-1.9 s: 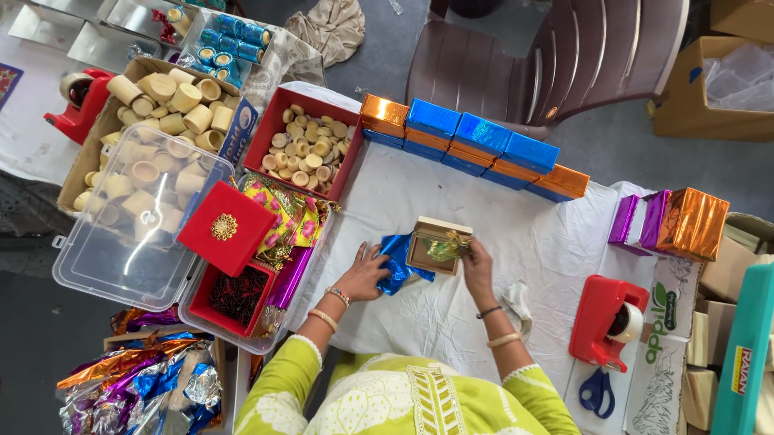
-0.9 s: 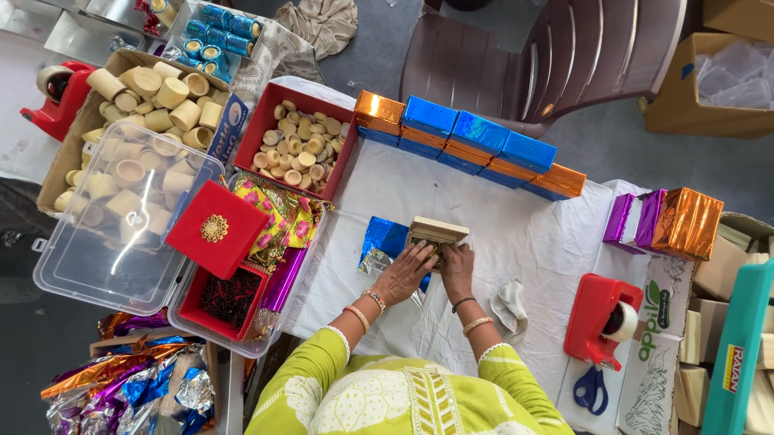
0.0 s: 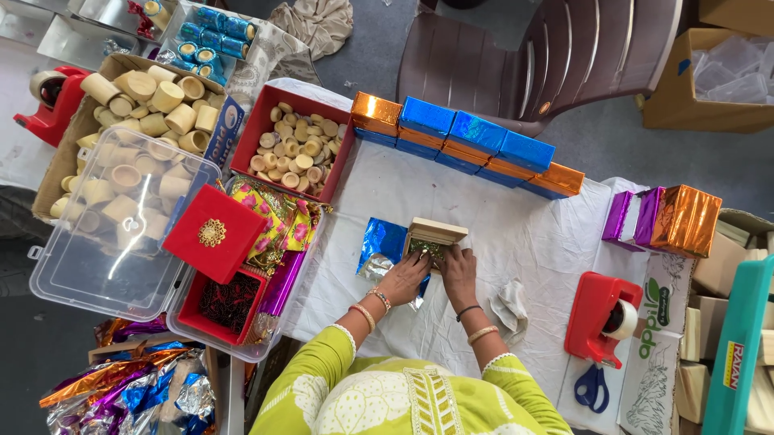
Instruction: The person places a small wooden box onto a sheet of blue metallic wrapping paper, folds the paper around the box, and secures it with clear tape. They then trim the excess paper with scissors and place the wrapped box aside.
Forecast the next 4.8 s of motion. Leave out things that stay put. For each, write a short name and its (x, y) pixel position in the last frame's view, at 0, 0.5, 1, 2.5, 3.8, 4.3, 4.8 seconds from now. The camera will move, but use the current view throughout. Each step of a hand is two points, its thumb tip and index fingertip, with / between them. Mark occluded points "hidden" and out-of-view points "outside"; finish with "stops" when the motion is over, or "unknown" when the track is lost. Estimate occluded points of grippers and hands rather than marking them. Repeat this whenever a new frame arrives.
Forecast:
small wooden box: (433, 244) (431, 245) (431, 248) (463, 240) (511, 257) stops
blue metallic wrapping sheet: (383, 250) (383, 250) (383, 250) (412, 248) (426, 263) (425, 253) (425, 270)
left hand: (416, 282)/(431, 258) (418, 283)/(433, 255) (417, 283)/(429, 263) (392, 286)/(397, 284) (393, 255)/(381, 258) (396, 261)/(389, 255) (397, 277)/(387, 260)
right hand: (437, 259)/(442, 245) (467, 233)/(479, 215) (444, 270)/(440, 257) (459, 262)/(475, 229) (480, 247)/(483, 238) (476, 251)/(478, 238) (421, 278)/(413, 260)

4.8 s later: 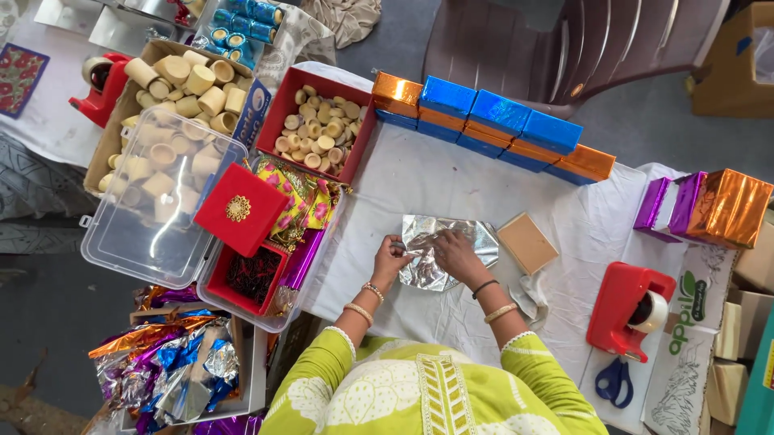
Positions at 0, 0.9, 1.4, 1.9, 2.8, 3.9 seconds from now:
blue metallic wrapping sheet: (443, 250) (446, 238) (458, 217) (450, 238) (458, 236) (455, 243)
left hand: (414, 257)/(405, 240) (407, 257)/(412, 230) (442, 273)/(464, 261) (431, 289)/(448, 291) (439, 270)/(448, 261) (439, 264)/(433, 264)
right hand: (437, 258)/(429, 240) (476, 252)/(479, 241) (502, 240)/(474, 236) (475, 254)/(486, 237) (520, 249)/(506, 244) (467, 244)/(475, 234)

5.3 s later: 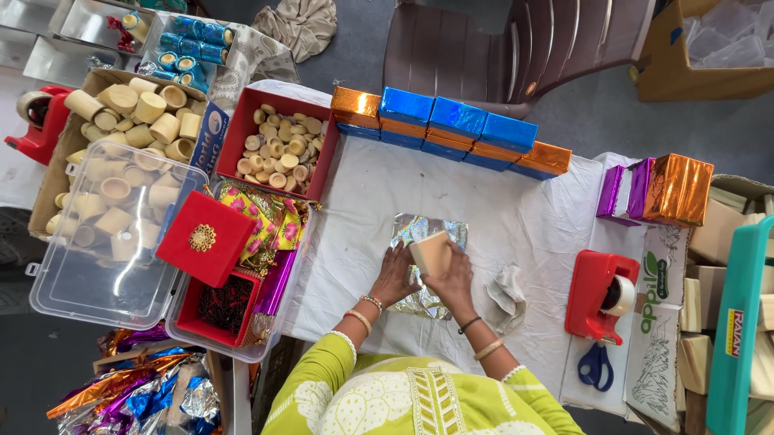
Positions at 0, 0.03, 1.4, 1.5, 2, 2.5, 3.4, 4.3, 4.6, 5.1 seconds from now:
blue metallic wrapping sheet: (428, 266) (429, 266) (431, 261) (432, 261) (434, 246) (434, 246) (432, 250) stops
left hand: (420, 288)/(414, 245) (419, 288)/(413, 245) (397, 302)/(403, 293) (400, 295)/(402, 288) (411, 282)/(410, 252) (404, 257)/(401, 254) (425, 287)/(436, 267) (421, 289)/(432, 268) (420, 283)/(433, 267) (408, 239)/(415, 235)
right hand: (423, 277)/(450, 240) (422, 277)/(447, 239) (430, 327)/(432, 295) (437, 316)/(438, 294) (450, 269)/(456, 267) (452, 268)/(458, 264) (451, 229)/(453, 213) (442, 267)/(435, 257) stops

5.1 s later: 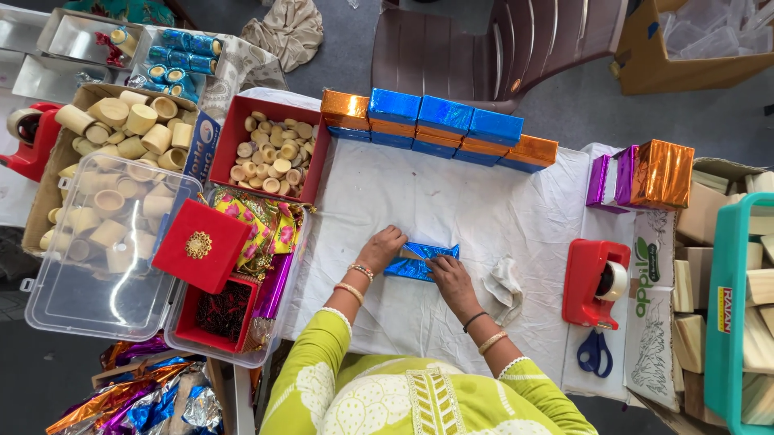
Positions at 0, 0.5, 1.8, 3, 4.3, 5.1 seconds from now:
left hand: (397, 245)/(404, 240) (396, 257)/(403, 247) (404, 269)/(419, 258) (398, 265)/(414, 258) (397, 263)/(406, 257) (408, 271)/(415, 254)
right hand: (428, 275)/(425, 258) (427, 274)/(425, 260) (449, 268)/(447, 253) (418, 274)/(421, 256) (415, 272)/(419, 257) (421, 265)/(422, 261)

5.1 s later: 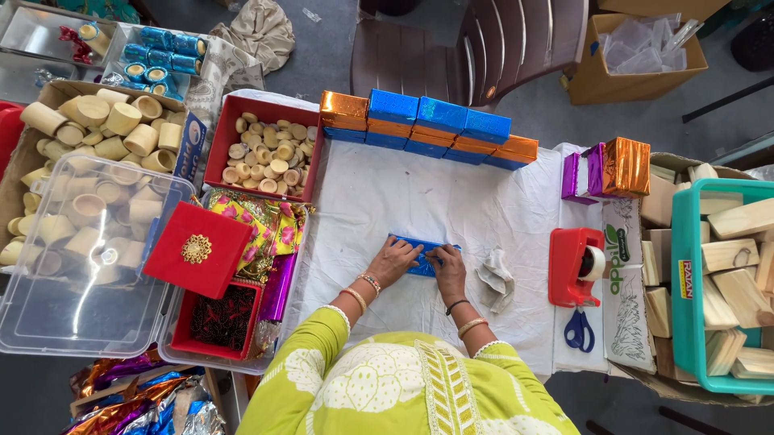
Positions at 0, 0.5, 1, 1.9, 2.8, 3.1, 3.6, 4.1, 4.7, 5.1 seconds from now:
right hand: (428, 258)/(429, 254) (429, 256)/(429, 254) (440, 261)/(437, 250) (431, 265)/(437, 257) (429, 257)/(438, 255) (434, 256)/(440, 256) (437, 255)/(441, 255) (563, 278)/(562, 279) (591, 288)/(590, 291) (599, 295)/(597, 295)

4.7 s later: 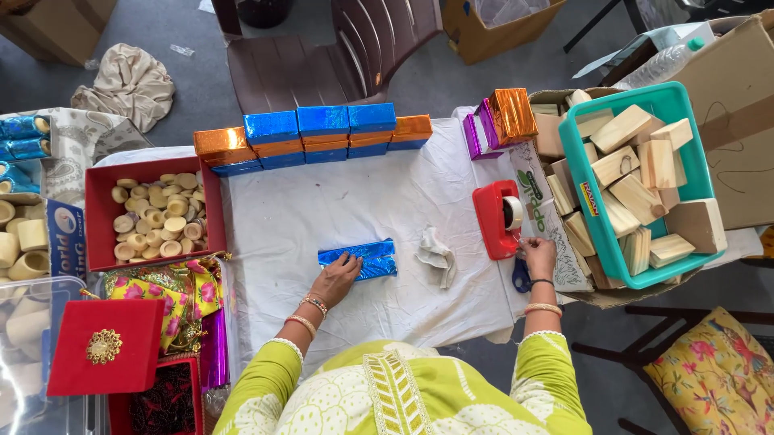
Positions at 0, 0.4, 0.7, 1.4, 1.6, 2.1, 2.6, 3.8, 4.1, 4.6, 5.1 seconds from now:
piece of clear tape: (519, 237) (523, 238) (520, 246) (522, 251) (518, 257) (394, 262) (364, 259) (359, 258) (360, 259) hidden hidden
right hand: (522, 239)/(522, 241) (531, 243)/(529, 243) (525, 248)/(528, 247) (523, 251)/(526, 253) (516, 259)/(519, 260) (397, 265)/(397, 265) (368, 259)/(371, 258) (366, 256)/(366, 254) (366, 256)/(369, 243) (378, 241)/(380, 236) (364, 262)/(357, 252)

